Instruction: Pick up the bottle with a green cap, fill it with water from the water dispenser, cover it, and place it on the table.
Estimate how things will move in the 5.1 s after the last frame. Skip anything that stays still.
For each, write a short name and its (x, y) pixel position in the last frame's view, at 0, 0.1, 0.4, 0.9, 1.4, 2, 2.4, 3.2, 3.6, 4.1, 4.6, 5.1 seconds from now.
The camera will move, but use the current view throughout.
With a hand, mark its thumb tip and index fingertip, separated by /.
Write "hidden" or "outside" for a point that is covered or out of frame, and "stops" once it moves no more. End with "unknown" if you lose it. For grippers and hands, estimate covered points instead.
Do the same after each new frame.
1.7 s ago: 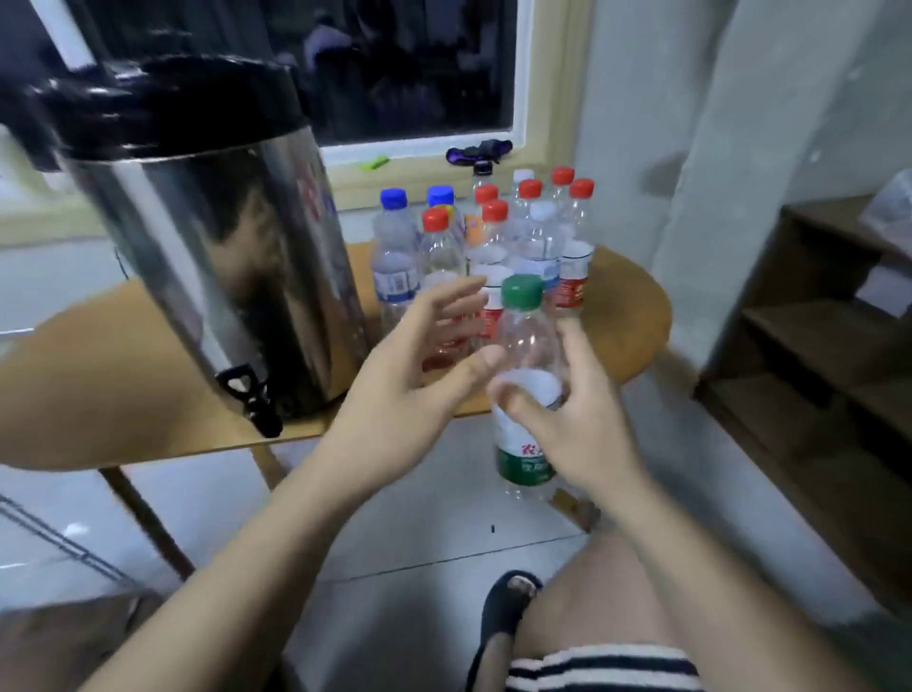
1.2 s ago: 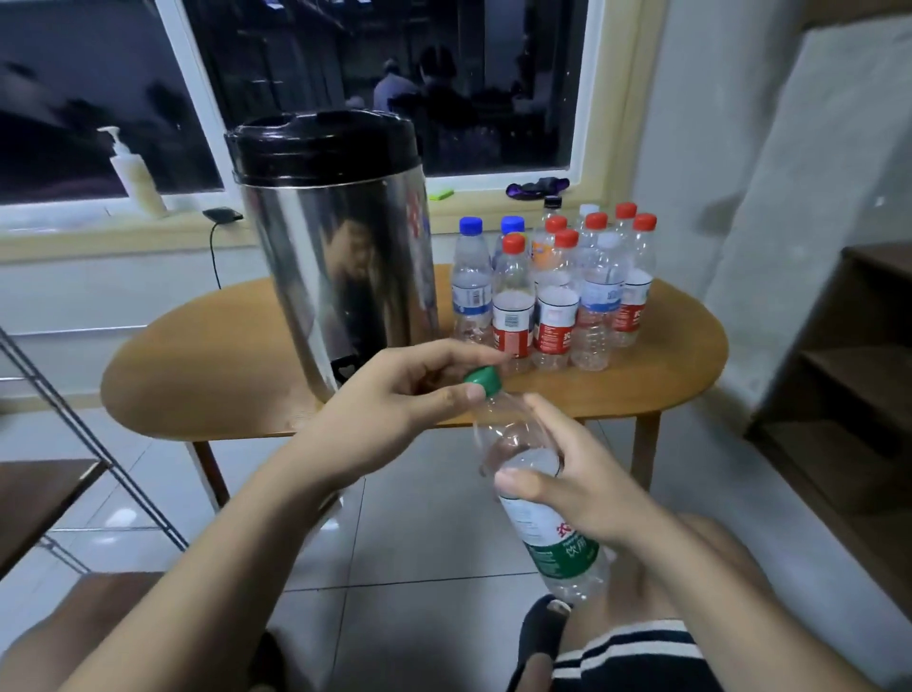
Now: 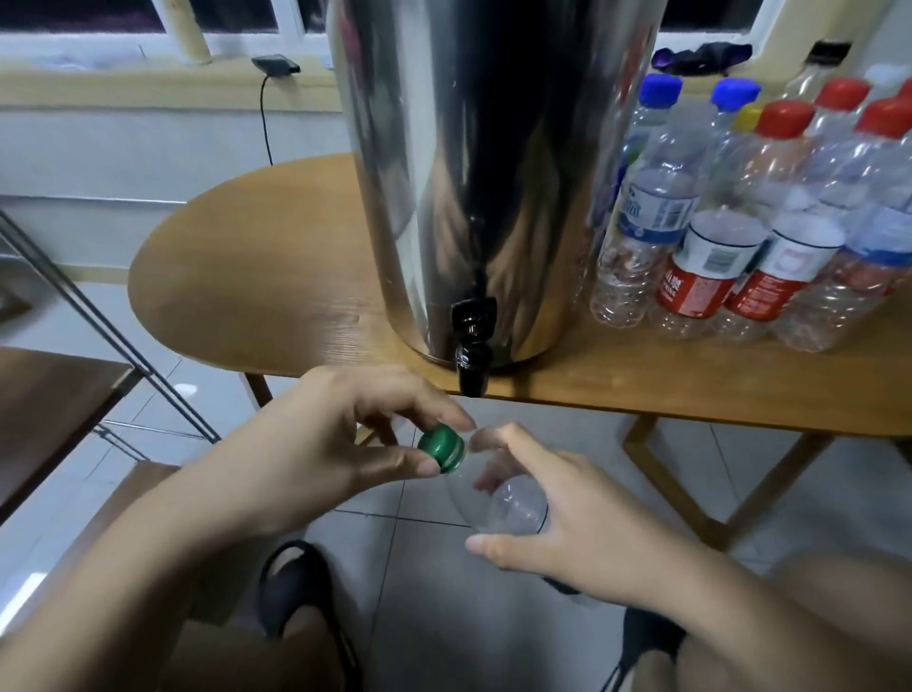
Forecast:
clear bottle with green and white label: (510, 507) (498, 515) (478, 493) (494, 485) (484, 468) stops
green bottle cap: (440, 448) (433, 450) (409, 406) (383, 356) (376, 364) hidden hidden hidden hidden hidden hidden hidden
left hand: (432, 465)/(459, 429) (433, 462)/(451, 441) (429, 414)/(422, 409) (397, 371)/(391, 348) (446, 351)/(445, 306) (469, 372)/(459, 332) (467, 370)/(455, 331) (470, 355)/(458, 330) (468, 353)/(458, 328) (469, 356)/(462, 331) stops
right hand: (470, 541)/(472, 449) (457, 543)/(459, 455) (445, 525)/(459, 439) (459, 491)/(489, 419) (451, 480)/(482, 405) (448, 481)/(479, 409) (448, 487)/(476, 418) (451, 487)/(478, 422) (451, 486)/(478, 420) stops

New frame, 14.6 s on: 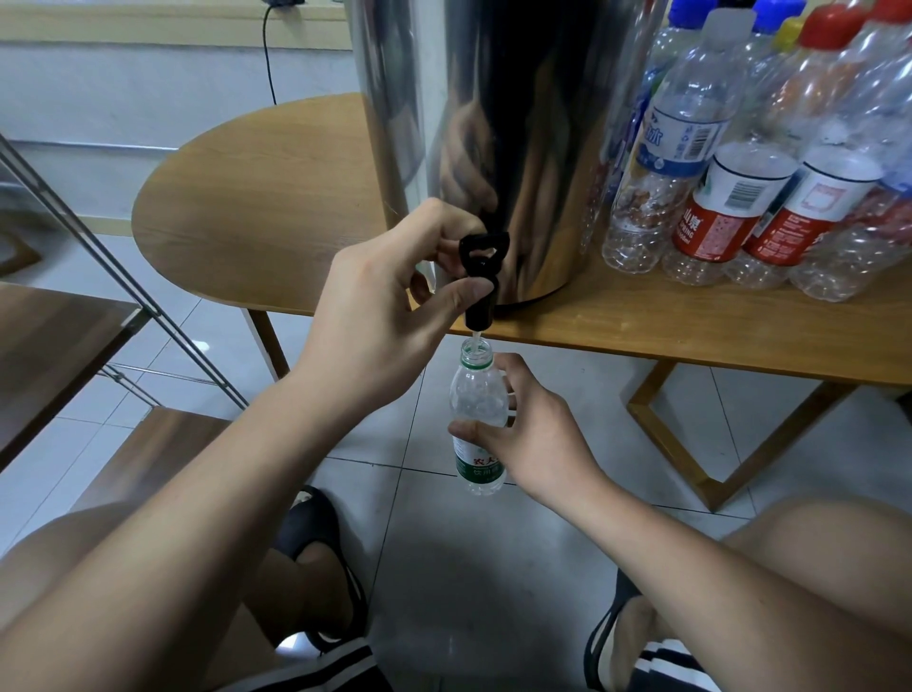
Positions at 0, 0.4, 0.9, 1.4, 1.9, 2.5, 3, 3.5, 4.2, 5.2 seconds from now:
clear bottle with green and white label: (479, 415) (479, 415) (479, 415) (479, 415) (478, 417) (478, 416) (477, 416) (480, 416) (479, 428) (463, 458)
green bottle cap: hidden hidden hidden hidden hidden hidden hidden hidden (386, 294) (450, 384)
left hand: (478, 285)/(469, 258) (478, 286)/(472, 257) (479, 286)/(470, 256) (478, 284)/(468, 259) (479, 286)/(470, 257) (478, 285)/(469, 254) (475, 286)/(466, 255) (477, 283)/(466, 234) (395, 303)/(381, 273) (456, 402)/(457, 375)
right hand: (452, 424)/(480, 362) (452, 423)/(480, 365) (454, 423)/(480, 364) (450, 424)/(478, 364) (449, 423)/(479, 362) (450, 423)/(478, 363) (449, 422)/(480, 361) (451, 422)/(479, 361) (453, 438)/(479, 380) (432, 477)/(456, 406)

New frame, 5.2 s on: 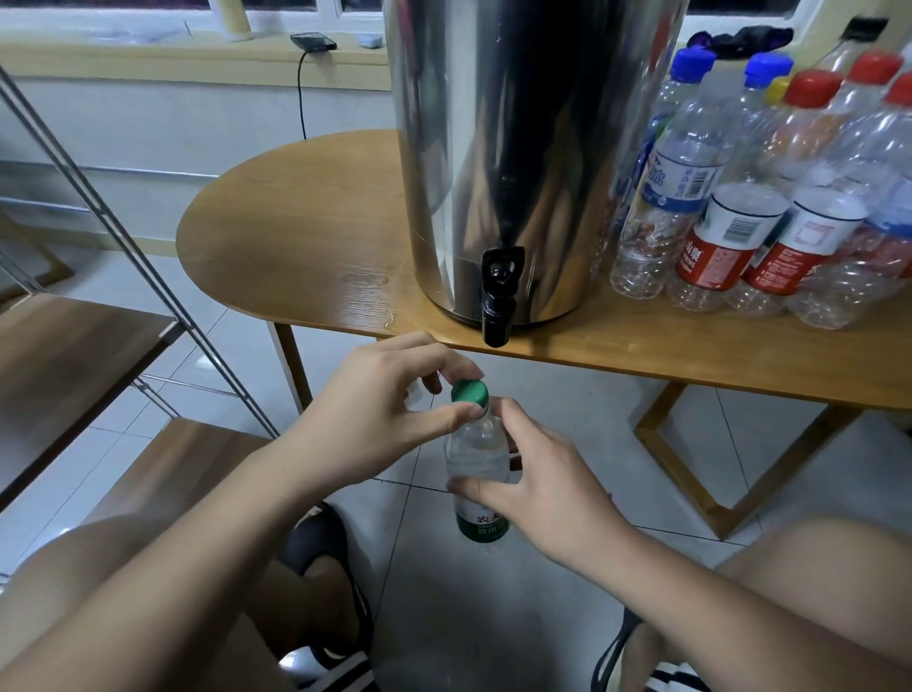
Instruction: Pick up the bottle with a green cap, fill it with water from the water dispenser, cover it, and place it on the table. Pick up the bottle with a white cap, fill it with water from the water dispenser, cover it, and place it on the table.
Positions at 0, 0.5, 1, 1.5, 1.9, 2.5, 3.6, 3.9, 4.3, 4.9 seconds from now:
clear bottle with green and white label: (479, 465) (492, 461) (496, 459) (501, 455) (513, 435) (533, 396) (336, 174) (350, 159) stops
green bottle cap: (469, 394) (490, 390) (496, 392) (497, 392) (531, 352) (567, 298) (299, 63) (327, 56) stops
left hand: (475, 411)/(475, 386) (495, 420)/(497, 373) (490, 410)/(510, 375) (493, 409)/(512, 385) (489, 395)/(488, 354) (534, 465)/(516, 399) (370, 212)/(334, 191) (379, 203)/(344, 175) (356, 212)/(322, 193) (464, 374)/(460, 363)
right hand: (449, 481)/(473, 416) (462, 478)/(487, 414) (465, 475)/(488, 408) (465, 473)/(489, 404) (487, 448)/(506, 378) (512, 406)/(540, 329) (533, 393)/(543, 351) (547, 385)/(555, 352) (572, 359)/(581, 328) (777, 286)/(796, 280)

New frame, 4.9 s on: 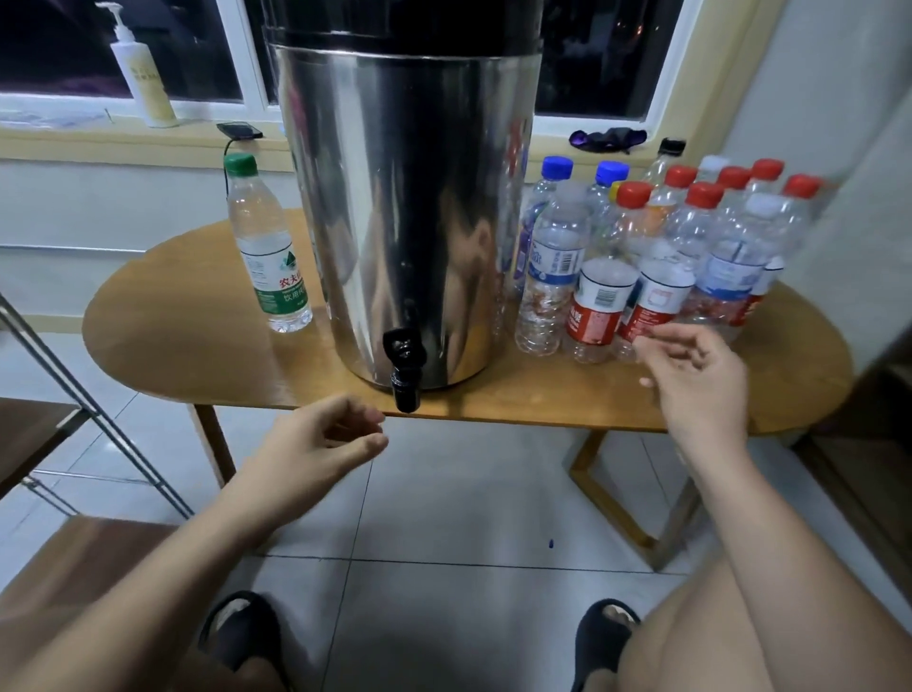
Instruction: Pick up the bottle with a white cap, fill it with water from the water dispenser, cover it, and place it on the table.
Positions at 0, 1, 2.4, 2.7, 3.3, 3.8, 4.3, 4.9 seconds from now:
clear bottle with blue and white label: (728, 281) (748, 292) (458, 519) (473, 532) (476, 503) (462, 500) (441, 480) (437, 479)
white bottle cap: (764, 204) (807, 200) (425, 434) (417, 461) (416, 455) (396, 448) (323, 377) hidden
left hand: (382, 440)/(378, 429) (422, 452)/(420, 441) (422, 446)/(438, 419) (415, 476)/(426, 452) (424, 462)/(408, 442) (408, 452)/(402, 447) (341, 382)/(333, 368) (363, 377)/(360, 353)
right hand: (638, 341)/(651, 335) (702, 335)/(752, 315) (442, 555)/(450, 461) (449, 548)/(452, 467) (451, 541)/(464, 453) (443, 538)/(453, 456) (418, 509)/(439, 445) (416, 500)/(437, 446)

